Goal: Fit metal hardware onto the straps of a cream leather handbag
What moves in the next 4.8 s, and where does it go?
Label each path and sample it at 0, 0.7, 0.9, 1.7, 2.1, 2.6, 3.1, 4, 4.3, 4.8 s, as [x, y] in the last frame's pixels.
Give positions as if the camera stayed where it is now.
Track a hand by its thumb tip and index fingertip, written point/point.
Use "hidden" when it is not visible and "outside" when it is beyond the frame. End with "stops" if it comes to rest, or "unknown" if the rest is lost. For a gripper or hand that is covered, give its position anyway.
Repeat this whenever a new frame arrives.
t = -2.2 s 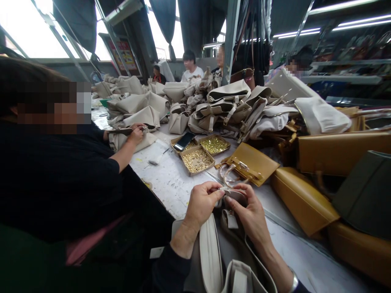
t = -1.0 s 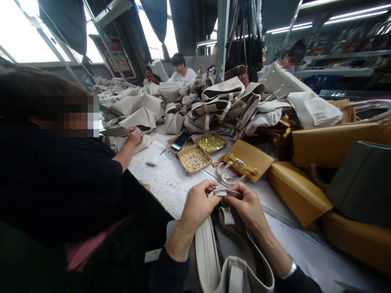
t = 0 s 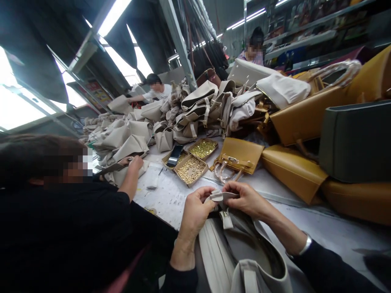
right hand: [228, 203]/[223, 197] [225, 200]/[224, 198] [224, 200]/[221, 196] [223, 198]/[221, 194] [223, 198]/[223, 196] [223, 197]/[219, 194] [221, 201]/[220, 201] [221, 196]/[222, 200] [219, 196]/[221, 196] [219, 193]/[223, 191]

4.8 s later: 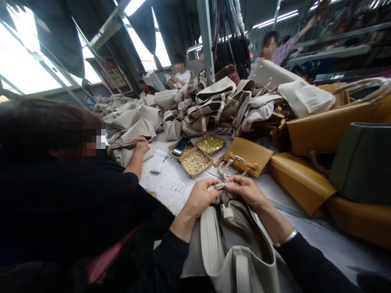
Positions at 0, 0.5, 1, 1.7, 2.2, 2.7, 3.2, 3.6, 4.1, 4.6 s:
right hand: [224, 186]/[227, 187] [225, 185]/[227, 186] [229, 193]/[227, 194] [229, 193]/[227, 198] stops

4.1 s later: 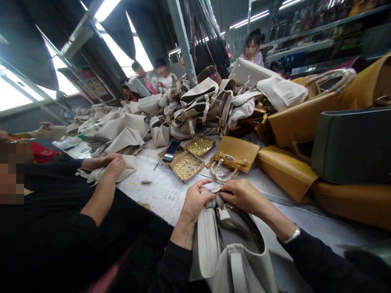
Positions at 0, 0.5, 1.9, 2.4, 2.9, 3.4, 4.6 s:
right hand: [222, 194]/[224, 200] [223, 195]/[223, 201] [223, 194]/[225, 198] [223, 190]/[222, 194] [221, 192]/[219, 193] [222, 191]/[224, 197] [218, 188]/[217, 187]

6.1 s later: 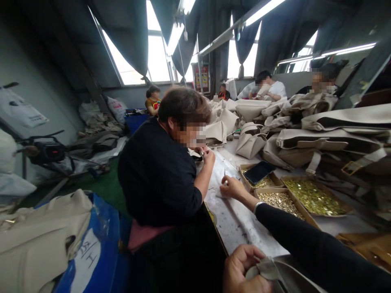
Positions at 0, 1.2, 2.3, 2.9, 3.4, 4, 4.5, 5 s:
cream leather handbag: [287, 278] outside outside outside outside outside outside outside
thin metal awl: [225, 175] [312, 280] [327, 280] [314, 269] [315, 272] [352, 251] [290, 222] [301, 228]
left hand: [277, 286]/[266, 264] [329, 275]/[303, 247] [336, 273]/[304, 245] [333, 269]/[300, 242] [339, 276]/[304, 244] [351, 283]/[317, 252] [342, 287]/[319, 258] [347, 292]/[328, 264]
right hand: [224, 189]/[224, 186] outside outside outside/[342, 289] outside/[340, 288] outside [331, 278]/[324, 257] [339, 286]/[329, 269]

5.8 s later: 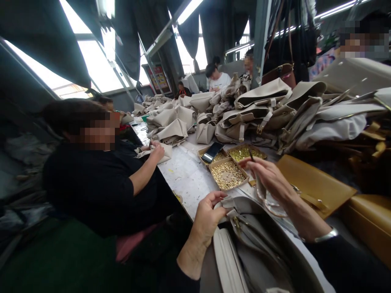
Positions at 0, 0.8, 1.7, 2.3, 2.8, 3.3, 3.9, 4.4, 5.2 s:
cream leather handbag: [247, 251] [242, 253] [254, 266] [252, 281] outside outside outside [233, 276] outside
thin metal awl: [251, 156] [199, 174] stops
left hand: [231, 209]/[228, 197] [211, 202]/[209, 193] [236, 204]/[234, 198] [228, 216]/[230, 205] [227, 264]/[230, 259] outside/[238, 285] [219, 246]/[218, 237] [208, 246]/[211, 240] [151, 254]/[153, 247]
right hand: [246, 162]/[238, 164] [193, 172]/[200, 180] [242, 207]/[238, 203] [239, 216]/[237, 216] [251, 282]/[235, 262] outside/[236, 284] [235, 286]/[217, 241] [244, 190]/[243, 188] [229, 184]/[228, 183]

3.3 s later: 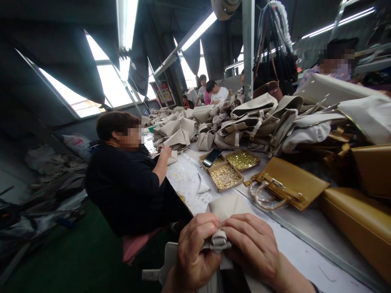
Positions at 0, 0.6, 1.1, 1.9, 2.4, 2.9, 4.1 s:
cream leather handbag: [229, 252] [219, 247] [220, 236] [186, 256] [187, 272] outside [235, 283]
small gold rivet cap: hidden hidden hidden [226, 183] [202, 195] [188, 243] [212, 226]
left hand: [221, 243]/[221, 234] [211, 216]/[210, 210] [204, 218]/[206, 216] [162, 224]/[163, 223] [162, 236]/[162, 238] [190, 247]/[181, 248] [216, 241]/[207, 238]
right hand: [229, 246]/[219, 233] [221, 242]/[208, 209] [236, 184]/[236, 184] [227, 184]/[226, 183] [202, 199]/[204, 196] [188, 248]/[188, 249] [212, 228]/[216, 228]

